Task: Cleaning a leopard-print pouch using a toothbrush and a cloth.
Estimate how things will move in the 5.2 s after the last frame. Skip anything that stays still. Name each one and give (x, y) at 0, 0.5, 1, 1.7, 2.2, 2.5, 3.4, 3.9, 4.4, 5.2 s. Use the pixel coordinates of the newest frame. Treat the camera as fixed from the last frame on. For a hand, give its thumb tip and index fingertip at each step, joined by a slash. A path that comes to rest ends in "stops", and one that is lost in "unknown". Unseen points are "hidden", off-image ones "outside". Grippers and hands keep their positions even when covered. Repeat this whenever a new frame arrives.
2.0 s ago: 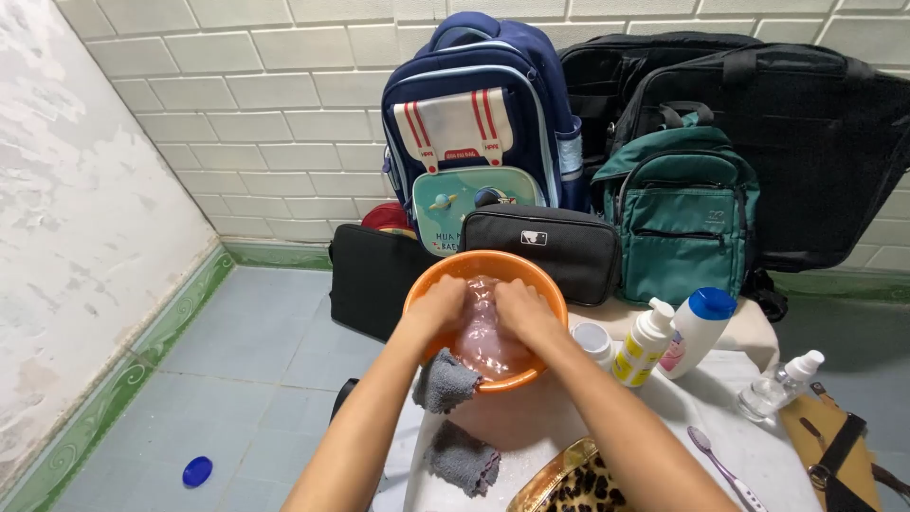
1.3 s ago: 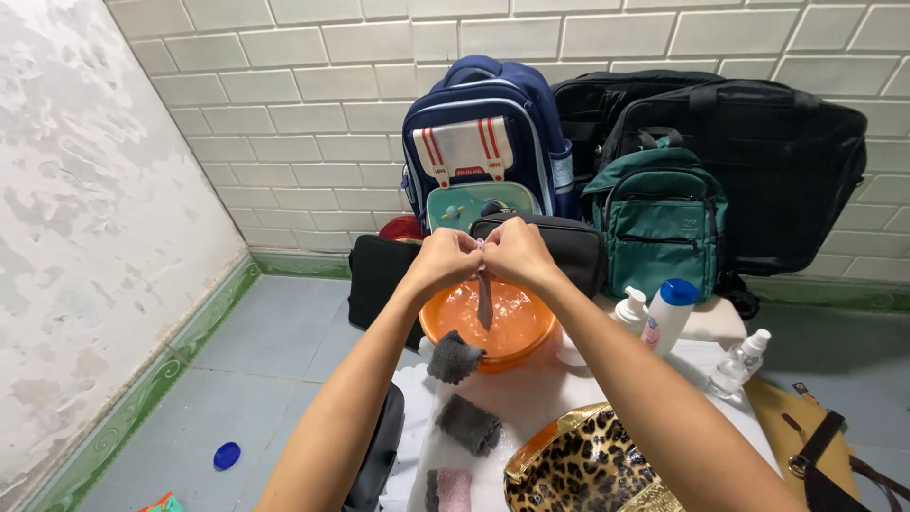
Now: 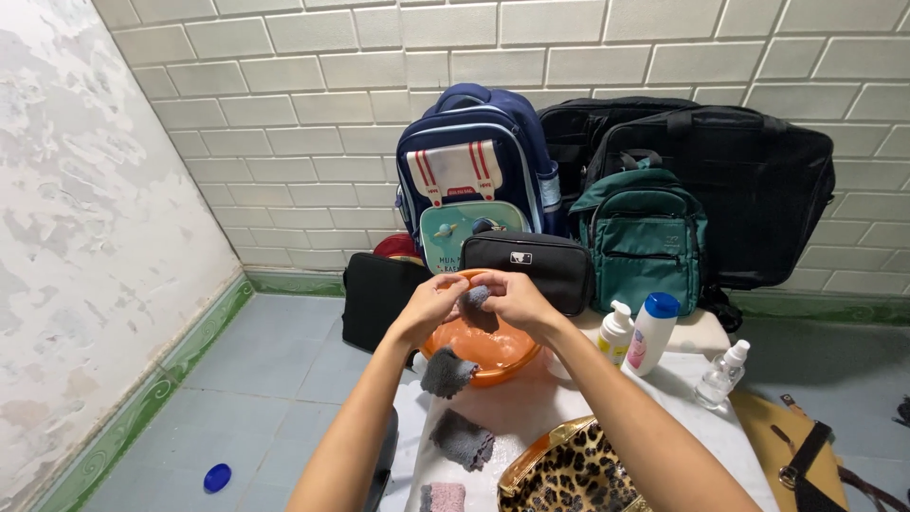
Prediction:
gray and pink cloth: (478, 306) (478, 312) (480, 305) (481, 305) (477, 307) (486, 309) (478, 297) (477, 278) (470, 288) (448, 235)
left hand: (470, 277)/(463, 276) (473, 316)/(474, 306) (474, 309)/(478, 302) (470, 288)/(470, 288) (479, 319)/(477, 321) (483, 322)/(479, 316) (479, 303)/(477, 309) (471, 291)/(457, 296) (476, 292)/(460, 307) (438, 268)/(433, 263)
right hand: (483, 311)/(467, 281) (483, 319)/(481, 300) (495, 300)/(490, 289) (504, 300)/(490, 293) (484, 304)/(477, 292) (489, 299)/(486, 305) (476, 308)/(486, 291) (471, 301)/(475, 264) (468, 311)/(462, 272) (497, 257)/(490, 261)

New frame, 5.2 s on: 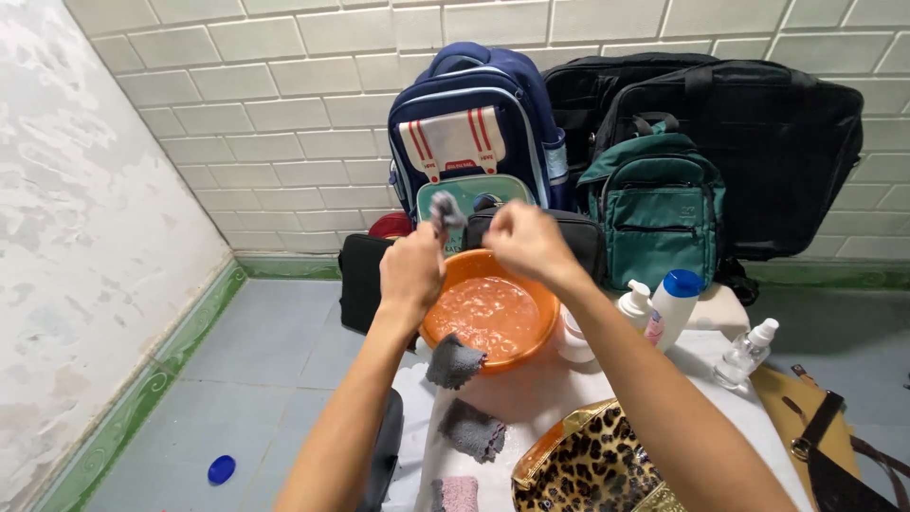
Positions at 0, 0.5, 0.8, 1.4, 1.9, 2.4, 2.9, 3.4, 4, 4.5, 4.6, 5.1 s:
gray and pink cloth: (445, 213) (494, 362) outside outside outside outside outside (649, 468) outside (728, 498) (676, 429) (591, 450)
left hand: (435, 249)/(429, 244) (495, 401)/(491, 378) outside outside outside outside outside/(530, 491) outside/(535, 490) outside/(538, 494) (530, 494)/(526, 463) (530, 491)/(531, 470) (534, 500)/(540, 475)
right hand: (498, 235)/(491, 240) (500, 370)/(489, 360) outside outside outside outside outside (627, 503)/(628, 447) outside (758, 509)/(725, 462) (662, 464)/(643, 444) (549, 502)/(576, 436)

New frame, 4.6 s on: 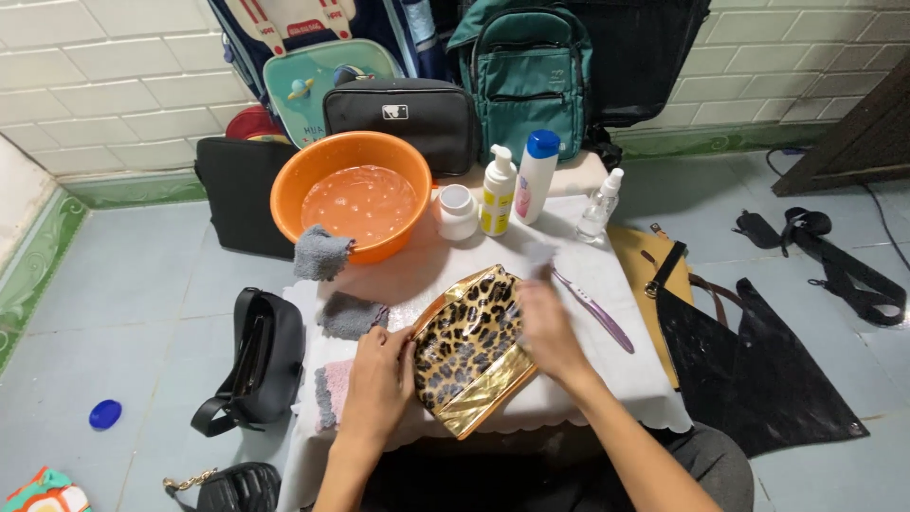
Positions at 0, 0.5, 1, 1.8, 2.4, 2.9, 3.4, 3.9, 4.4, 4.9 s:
gray and pink cloth: (539, 270) (465, 300) (438, 339) (418, 371) (425, 389) (462, 282) (427, 330) (447, 366) (482, 319) (483, 265)
left hand: (412, 347)/(413, 329) (418, 354)/(421, 332) (411, 349)/(412, 336) (401, 339)/(403, 336) (403, 342)/(402, 335) (414, 350)/(414, 343) (412, 357)/(417, 350) (413, 352)/(415, 355) (412, 369)/(417, 340) (416, 366)/(415, 335)
right hand: (527, 300)/(514, 290) (427, 349)/(454, 292) (411, 379)/(430, 321) (406, 413)/(411, 349) (408, 427)/(416, 360) (428, 313)/(439, 278) (415, 384)/(414, 325) (432, 453)/(426, 375) (478, 332)/(479, 350) (451, 296)/(461, 251)

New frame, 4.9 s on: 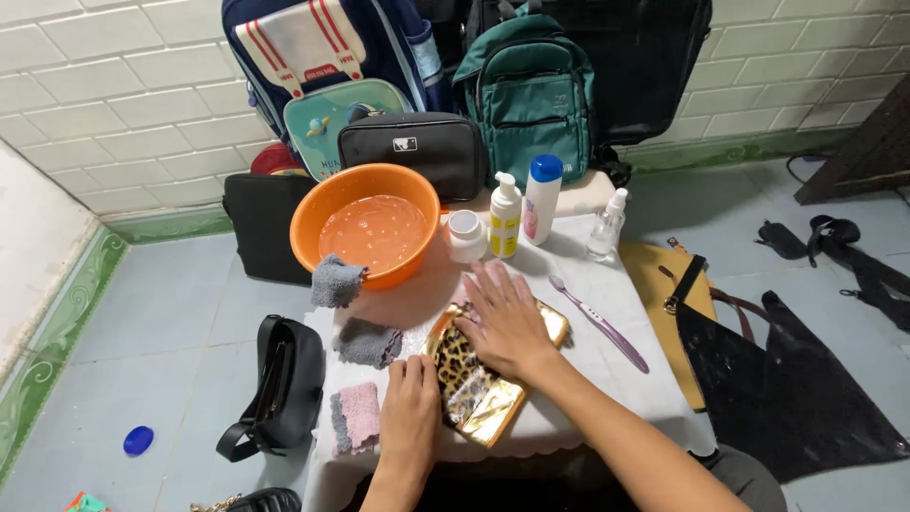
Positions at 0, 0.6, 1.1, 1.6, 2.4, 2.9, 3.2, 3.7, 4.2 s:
gray and pink cloth: (491, 286) (476, 370) (478, 403) (564, 440) (504, 468) (508, 487) (512, 486) outside outside
left hand: (428, 388)/(426, 357) (431, 367)/(433, 357) (424, 368)/(423, 368) (492, 425)/(490, 404) (488, 502)/(489, 431) (480, 468)/(480, 470) (486, 492)/(486, 464) outside/(471, 510) outside/(473, 480)
right hand: (460, 317)/(469, 273) (464, 391)/(471, 396) (483, 440)/(459, 406) (608, 389)/(539, 390) (542, 497)/(529, 426) (552, 467)/(535, 465) (551, 469)/(531, 452) (583, 511)/outside outside

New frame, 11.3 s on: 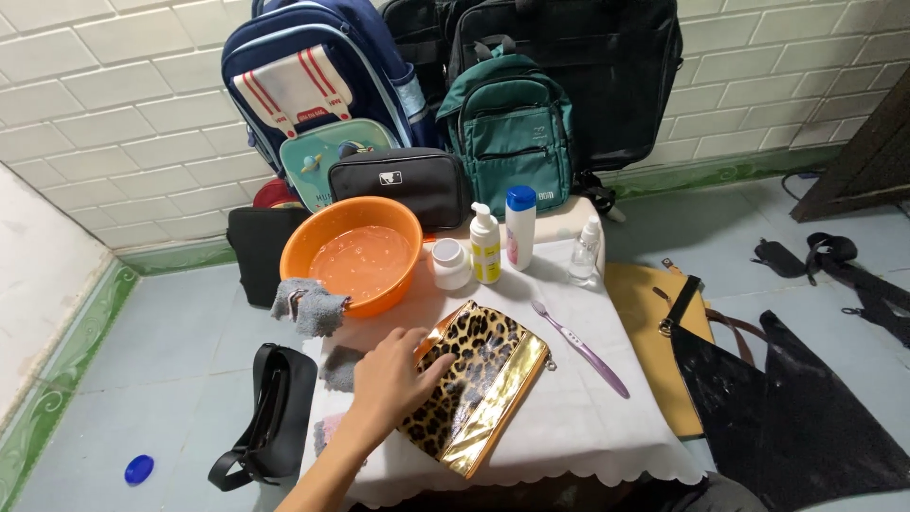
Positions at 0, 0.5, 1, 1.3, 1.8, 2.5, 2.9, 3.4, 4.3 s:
leopard-print pouch with gold trim: (469, 384) (472, 385) (477, 394) (486, 418) (486, 434) (483, 398) (492, 382) (492, 398) (484, 413)
left hand: (448, 357)/(421, 333) (455, 354)/(426, 350) (453, 351)/(433, 347) (457, 361)/(444, 347) (461, 381)/(458, 373) (426, 373)/(445, 374) (444, 410)/(437, 379) (424, 350)/(433, 339) (427, 402)/(415, 382)

